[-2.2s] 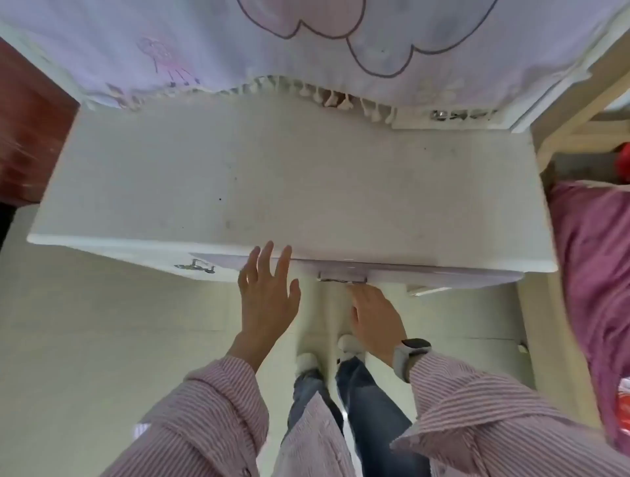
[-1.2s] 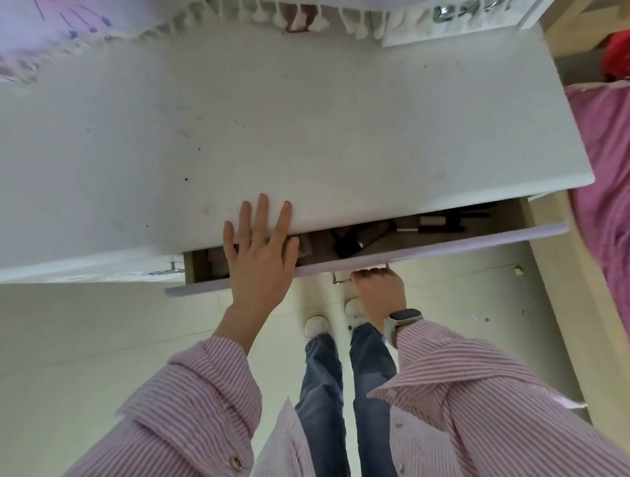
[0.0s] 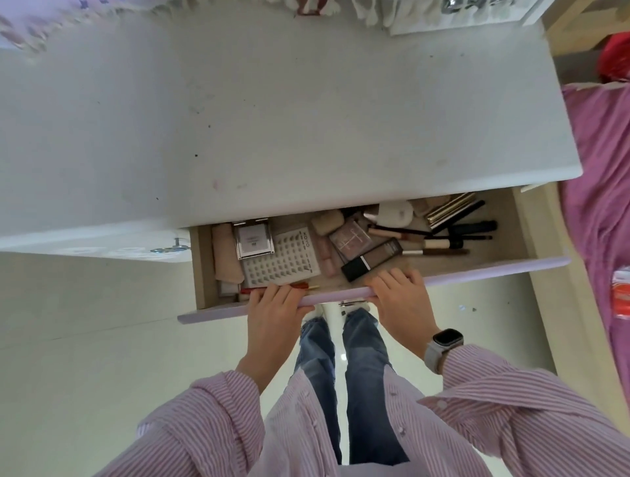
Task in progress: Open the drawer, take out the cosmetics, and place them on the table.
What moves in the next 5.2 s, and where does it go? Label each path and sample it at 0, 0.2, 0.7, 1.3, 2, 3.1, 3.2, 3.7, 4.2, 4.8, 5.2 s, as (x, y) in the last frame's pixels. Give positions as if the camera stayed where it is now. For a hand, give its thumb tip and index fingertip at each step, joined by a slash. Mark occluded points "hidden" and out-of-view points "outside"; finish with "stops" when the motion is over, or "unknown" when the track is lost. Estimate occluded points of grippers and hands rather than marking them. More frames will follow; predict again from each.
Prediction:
wooden drawer with lilac front: (366, 254) (365, 260) (363, 258) (339, 239) stops
pink lip gloss tube: (327, 258) (327, 258) (327, 258) (333, 258) (332, 239) (128, 56) stops
tall square foundation bottle with black cap: (371, 260) (371, 260) (371, 260) (368, 270) (376, 222) (169, 34) stops
square silver compact: (253, 239) (253, 239) (253, 239) (253, 239) (253, 239) (253, 239) (253, 239) (253, 239) (269, 251) (272, 261) (251, 266)
clear false eyelash tray: (281, 258) (281, 258) (281, 258) (281, 258) (281, 258) (281, 258) (281, 258) (281, 258) (260, 248) (275, 252) (275, 247)
left hand: (308, 300)/(299, 297) (309, 319)/(301, 312) (313, 320)/(303, 314) (316, 281)/(327, 266) (327, 254)/(323, 244) (142, 66)/(107, 41) (147, 84)/(102, 53) (253, 260)/(244, 242) (279, 258)/(256, 227) (287, 268)/(268, 238) (262, 272)/(254, 258)
right hand: (374, 298)/(373, 286) (379, 301)/(378, 300) (372, 303)/(376, 306) (381, 257)/(373, 244) (376, 248)/(376, 225) (205, 60)/(211, 32) (218, 72)/(219, 46) (310, 272)/(313, 270) (301, 273)/(303, 271) (303, 269)/(300, 265) (321, 260)/(316, 248)

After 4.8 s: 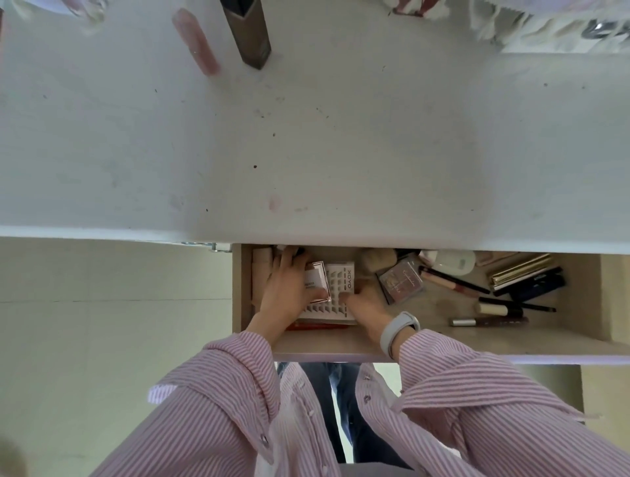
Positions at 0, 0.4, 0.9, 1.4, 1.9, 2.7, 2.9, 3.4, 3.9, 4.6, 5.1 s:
square silver compact: (311, 281) (293, 292) (302, 152) (317, 63) (319, 48) (320, 33) stops
clear false eyelash tray: (330, 292) (340, 292) (416, 146) (397, 66) (386, 51) stops
red pencil and yellow makeup brushes: (317, 326) (317, 326) (317, 326) (317, 326) (317, 326) (317, 326) (316, 323) (308, 327) (350, 309) (347, 128) (312, 105)
peach tube and small black-and-white stick: (262, 272) (262, 272) (262, 272) (262, 272) (262, 272) (262, 272) (269, 260) (266, 269) (283, 270) (279, 185) (266, 96)
left hand: (327, 293)/(310, 256) (304, 301)/(299, 284) (281, 151)/(265, 120) (314, 71)/(287, 56) (317, 92)/(328, 51) (309, 288)/(313, 278) (289, 292)/(275, 255) (301, 254)/(269, 245) (301, 280)/(288, 257) (298, 153)/(283, 150) (281, 90)/(260, 59)
right hand: (343, 295)/(339, 289) (370, 297)/(365, 281) (474, 142)/(479, 119) (406, 104)/(447, 86) (388, 111)/(386, 66) (364, 297)/(350, 285) (335, 317)/(325, 297) (328, 322)/(324, 318) (375, 317)/(367, 310) (357, 155)/(349, 148) (332, 132)/(331, 93)

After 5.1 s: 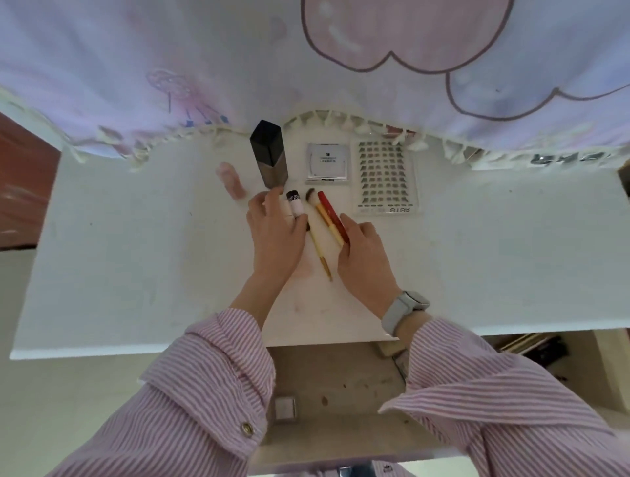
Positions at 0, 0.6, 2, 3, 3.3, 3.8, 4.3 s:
peach tube and small black-and-white stick: (287, 214) (295, 220) (291, 227) stops
small clear square case: (285, 408) (285, 408) (314, 395) (202, 234) (208, 232) stops
stacked clear pink blush compacts: (403, 364) (403, 364) (390, 375) (242, 228) stops
rounded beige foundation bottle: (392, 348) (392, 348) (392, 348) (392, 348) (392, 348) (392, 348) (406, 335)
left hand: (301, 210)/(281, 186) (304, 242)/(295, 207) (309, 386)/(304, 375) (198, 247)/(189, 222) (207, 251)/(207, 231) (336, 373)/(340, 357) (401, 363)/(395, 321)
right hand: (346, 242)/(342, 210) (348, 267)/(340, 241) (392, 387)/(397, 365) (253, 236)/(245, 213) (259, 265)/(241, 235) (396, 384)/(384, 376) (449, 366)/(453, 320)

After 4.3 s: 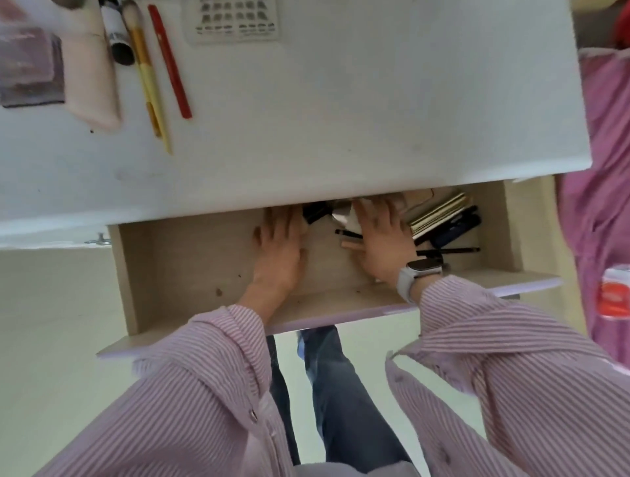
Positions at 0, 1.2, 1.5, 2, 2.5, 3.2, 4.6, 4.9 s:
rounded beige foundation bottle: (303, 216) (270, 259) (253, 257) (246, 78) (230, 72) (234, 89) stops
white oval bottle and slim peach stick: (352, 216) (329, 262) (342, 254) (314, 55) (306, 66) (302, 77) stops
thin black makeup pencil: (349, 234) (349, 234) (349, 234) (349, 234) (349, 234) (349, 234) (347, 257) (354, 237)
concealer stick, brown lip tube and black pencil bunch: (445, 256) (445, 256) (445, 256) (445, 256) (445, 256) (409, 268) (376, 281) (385, 276)
left hand: (300, 248)/(293, 204) (273, 279)/(265, 244) (262, 279)/(257, 235) (268, 96)/(224, 44) (298, 168)/(278, 96) (345, 260)/(346, 249) (328, 259)/(334, 253) (331, 244)/(338, 234)
right hand: (352, 246)/(358, 198) (356, 263)/(324, 235) (352, 266)/(326, 226) (295, 88)/(316, 31) (299, 81)/(333, 21) (432, 260)/(419, 245) (402, 278)/(397, 275) (419, 278)/(403, 269)

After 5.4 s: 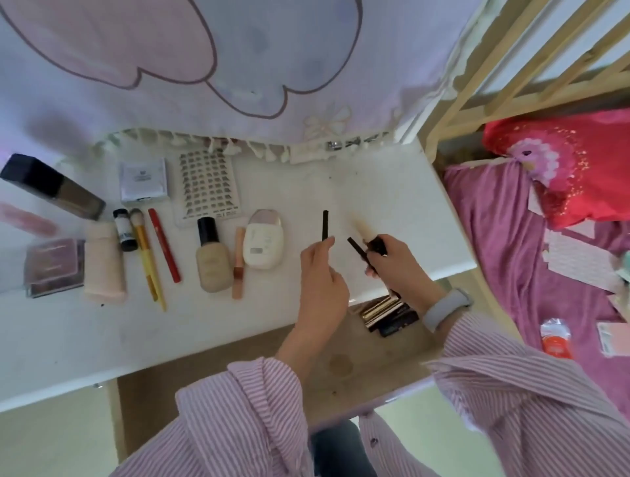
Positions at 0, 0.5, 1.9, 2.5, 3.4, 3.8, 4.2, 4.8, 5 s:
thin black makeup pencil: (325, 231) (322, 207) (284, 210) stops
concealer stick, brown lip tube and black pencil bunch: (366, 244) (346, 209) (299, 202) stops
peach eyeshadow palette: (361, 303) (361, 303) (361, 303) (360, 303) (354, 332) (365, 335) (343, 244) (340, 236) (340, 235)
gold tube, navy tube and silver pen bunch: (388, 314) (388, 314) (384, 315) (392, 343) (410, 340) (405, 267) (383, 210) (373, 221) (373, 220)
left hand: (324, 267)/(330, 232) (343, 259)/(329, 232) (372, 341)/(377, 319) (346, 348)/(348, 311) (362, 351)/(352, 311) (383, 358)/(353, 304) (370, 257)/(332, 239) (367, 255)/(328, 228) (363, 254)/(330, 231)
right hand: (369, 251)/(360, 245) (351, 209)/(350, 220) (422, 340)/(398, 316) (405, 344)/(395, 327) (415, 345)/(410, 326) (403, 284)/(406, 265) (383, 220)/(386, 211) (385, 217)/(373, 202) (377, 230)/(364, 206)

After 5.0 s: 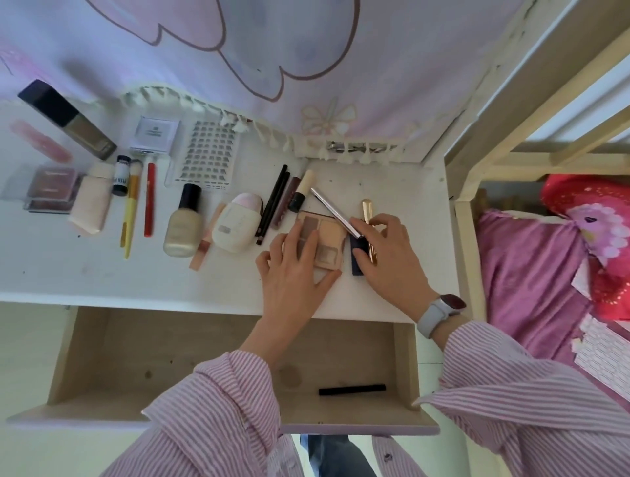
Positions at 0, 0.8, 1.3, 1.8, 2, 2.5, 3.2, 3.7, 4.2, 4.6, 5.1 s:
black eyeliner pen: (351, 389) (351, 389) (342, 391) (314, 394) (289, 383) (286, 367) (227, 356) (234, 339) (216, 359) (135, 338) (80, 279)
black compact with silver edge: hidden hidden hidden (217, 315) (217, 315) (225, 304) (221, 343) (218, 341) (186, 374) (84, 361) (28, 276)
clear white mini eyeshadow palette: hidden hidden hidden hidden (128, 302) (128, 302) (117, 303) (147, 331) (135, 367) (9, 391) outside
left hand: (335, 268)/(311, 234) (325, 272)/(308, 238) (279, 377)/(279, 353) (247, 389)/(247, 388) (235, 375)/(236, 356) (248, 341)/(229, 298) (173, 321)/(145, 284) (167, 327)/(162, 292) (157, 347)/(159, 333) (41, 358)/(48, 339) outside
right hand: (358, 248)/(353, 219) (396, 215)/(392, 191) (347, 383)/(341, 372) (317, 391)/(324, 395) (292, 383)/(296, 383) (293, 366)/(294, 367) (240, 355)/(219, 340) (238, 347)/(230, 308) (207, 379)/(221, 342) (115, 373)/(139, 336) (78, 293)/(90, 249)

